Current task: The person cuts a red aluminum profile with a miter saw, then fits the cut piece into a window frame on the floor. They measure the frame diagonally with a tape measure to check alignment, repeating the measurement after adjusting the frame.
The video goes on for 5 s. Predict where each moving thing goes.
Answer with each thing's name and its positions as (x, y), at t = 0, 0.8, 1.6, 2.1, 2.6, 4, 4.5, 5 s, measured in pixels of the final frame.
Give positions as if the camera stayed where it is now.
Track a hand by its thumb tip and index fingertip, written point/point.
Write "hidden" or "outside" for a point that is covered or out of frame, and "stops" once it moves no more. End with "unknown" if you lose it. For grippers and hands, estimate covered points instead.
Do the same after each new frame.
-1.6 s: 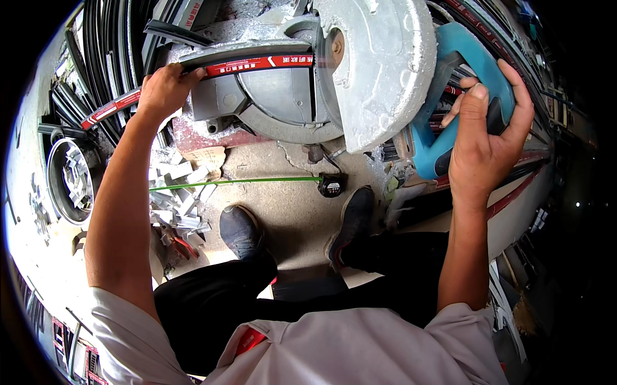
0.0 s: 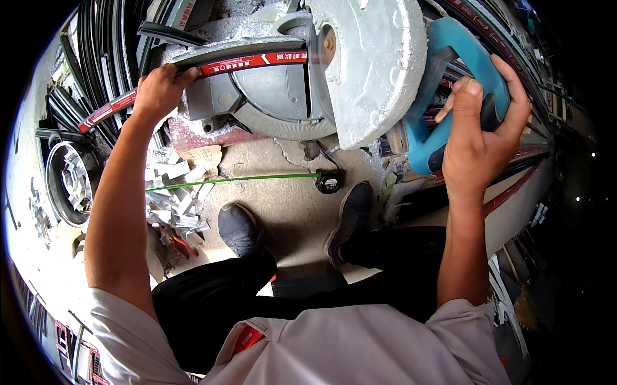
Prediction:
miter saw with teal handle: (397, 73) (391, 76) (388, 76) (385, 78) (379, 79) (367, 80) (368, 76) (371, 53)
thin black profile strip with red film: (196, 72) (196, 72) (195, 72) (195, 72) (194, 72) (194, 70) (194, 71) (170, 98)
left hand: (196, 69)/(177, 82) (195, 69)/(176, 82) (196, 70)/(176, 82) (196, 69)/(177, 81) (195, 69)/(176, 81) (196, 69)/(177, 81) (197, 69)/(176, 79) (171, 98)/(155, 109)
right hand: (467, 82)/(489, 62) (456, 92)/(481, 74) (452, 97)/(478, 78) (445, 102)/(472, 83) (435, 111)/(462, 92) (421, 115)/(453, 101) (427, 112)/(458, 96) unknown

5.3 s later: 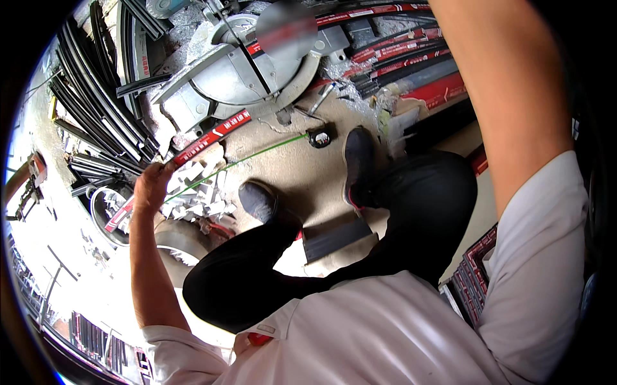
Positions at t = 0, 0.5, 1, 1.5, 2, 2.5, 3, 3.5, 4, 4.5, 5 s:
miter saw with teal handle: (268, 24) (237, 28) (237, 28) (237, 28) (237, 28) hidden hidden hidden hidden hidden hidden
thin black profile strip with red film: (170, 167) (230, 310) outside hidden hidden (561, 326) (559, 303) (572, 254) (586, 223) (592, 192) hidden
left hand: (171, 166)/(165, 175) (241, 309)/(227, 307) outside unknown

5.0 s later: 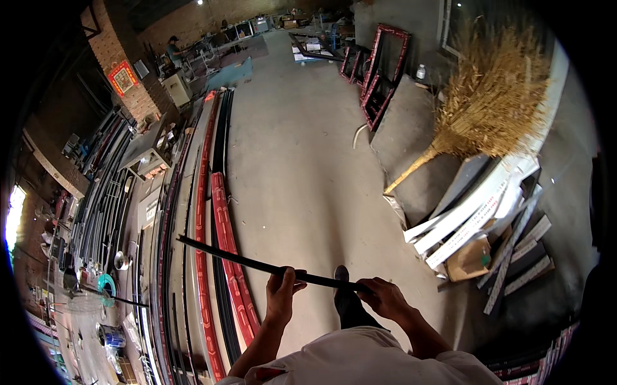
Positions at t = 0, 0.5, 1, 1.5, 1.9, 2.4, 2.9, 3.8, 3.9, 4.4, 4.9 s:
thin black profile strip with red film: (273, 269) (245, 160) (254, 86) (254, 65) (259, 57) (270, 39) (284, 35) (321, 57) stops
left hand: (289, 269)/(295, 271) (245, 161)/(250, 163) (258, 86)/(262, 90) (254, 67)/(257, 70) (259, 59)/(261, 62) (270, 40)/(271, 42) (285, 33)/(286, 36) (320, 56)/(318, 58) stops
right hand: (361, 294)/(360, 285) (296, 151)/(296, 149) (290, 87)/(290, 87) (279, 63)/(281, 64) (276, 56)/(278, 57) (281, 42)/(284, 44) (293, 38)/(295, 41) (311, 56)/(311, 58) stops

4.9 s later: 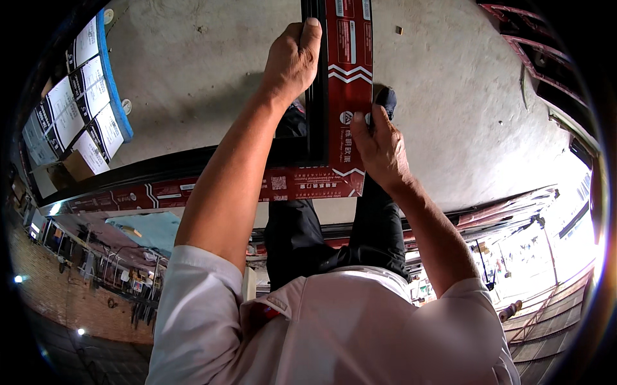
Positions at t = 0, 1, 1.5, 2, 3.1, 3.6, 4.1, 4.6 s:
thin black profile strip with red film: (312, 24) (314, 34) (314, 25) (313, 29) (314, 37) (315, 38) (310, 33) (309, 20)
left hand: (317, 21)/(312, 42) (322, 41)/(313, 32) (315, 30)/(312, 45) (319, 20)/(317, 44) (312, 13)/(316, 35) (312, 15)/(314, 39) (311, 21)/(315, 46) outside/(311, 10)
right hand: (355, 118)/(364, 118) (353, 127)/(365, 120) (352, 129)/(360, 126) (354, 118)/(367, 122) (351, 120)/(364, 120) (351, 118)/(365, 120) (312, 137)/(362, 124) (316, 134)/(362, 128)

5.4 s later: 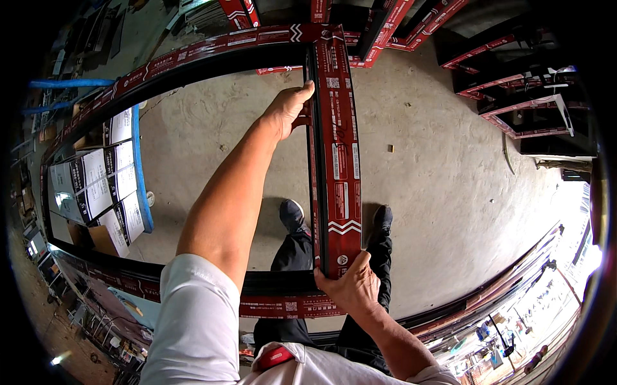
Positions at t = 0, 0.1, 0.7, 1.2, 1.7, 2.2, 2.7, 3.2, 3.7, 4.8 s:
thin black profile strip with red film: (312, 159) (312, 158) (314, 159) (315, 159) (306, 161) (316, 163) (313, 160) (315, 160) (314, 159) (316, 178)
left hand: (312, 79)/(321, 96) (309, 72)/(317, 95) (337, 84)/(309, 101) (337, 89)/(306, 100) (327, 89)/(322, 78) (334, 70)/(314, 90) (319, 78)/(311, 104) (312, 79)/(315, 107) (316, 79)/(313, 103) (330, 78)/(309, 96)

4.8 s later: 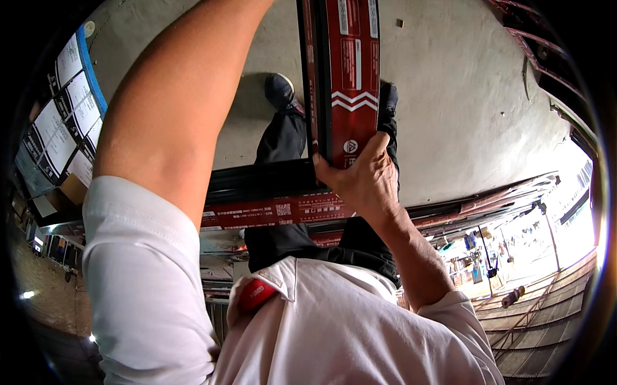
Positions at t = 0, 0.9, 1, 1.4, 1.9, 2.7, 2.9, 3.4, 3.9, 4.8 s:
thin black profile strip with red film: (310, 34) (305, 13) (307, 13) (305, 12) (304, 9) (301, 7) (308, 7) (304, 11) (302, 58) (313, 83)
left hand: outside outside outside outside outside outside outside outside outside/(328, 10) (327, 101)/(329, 122)
right hand: (320, 159)/(368, 145) (317, 158)/(367, 144) (316, 152)/(367, 139) (316, 145)/(366, 135) (315, 145)/(363, 135) (311, 148)/(363, 134) (314, 146)/(365, 133) (317, 145)/(365, 136) (315, 138)/(368, 127) (322, 146)/(343, 125)

